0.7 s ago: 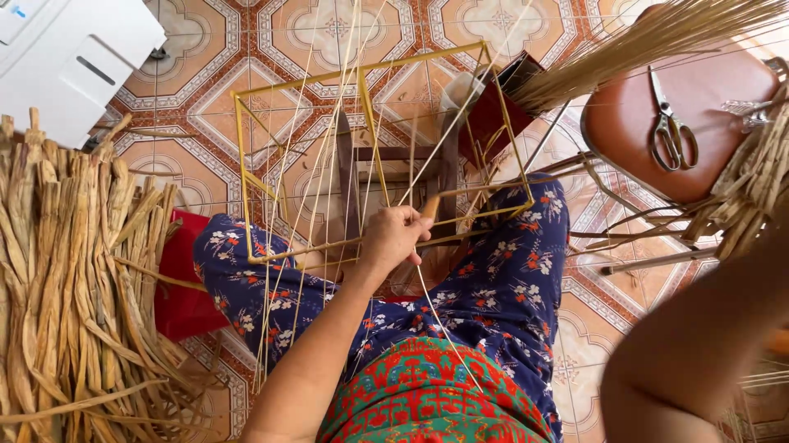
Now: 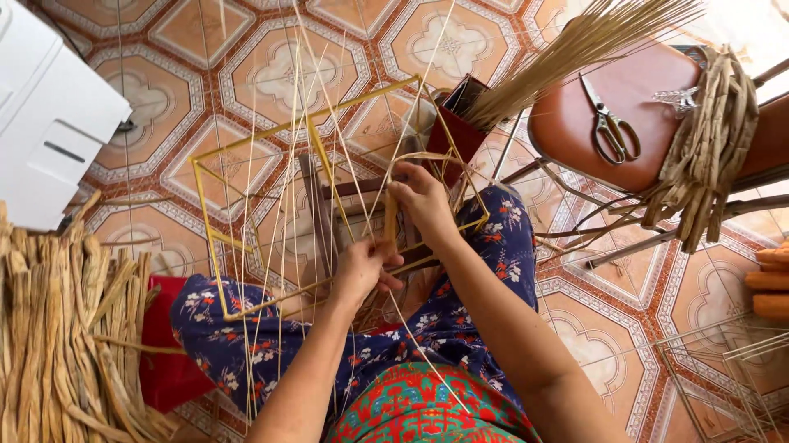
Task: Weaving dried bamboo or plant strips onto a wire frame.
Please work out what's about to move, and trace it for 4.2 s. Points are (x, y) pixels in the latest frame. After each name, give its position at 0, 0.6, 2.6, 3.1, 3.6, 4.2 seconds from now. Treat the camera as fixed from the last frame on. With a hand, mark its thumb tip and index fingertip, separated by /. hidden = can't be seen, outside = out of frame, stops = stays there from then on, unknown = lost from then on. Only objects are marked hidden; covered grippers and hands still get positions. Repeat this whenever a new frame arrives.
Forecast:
flat dried plant strip: (413, 158) (385, 189) (418, 178) stops
right hand: (389, 187)/(390, 169) (516, 87)/(518, 81) unknown

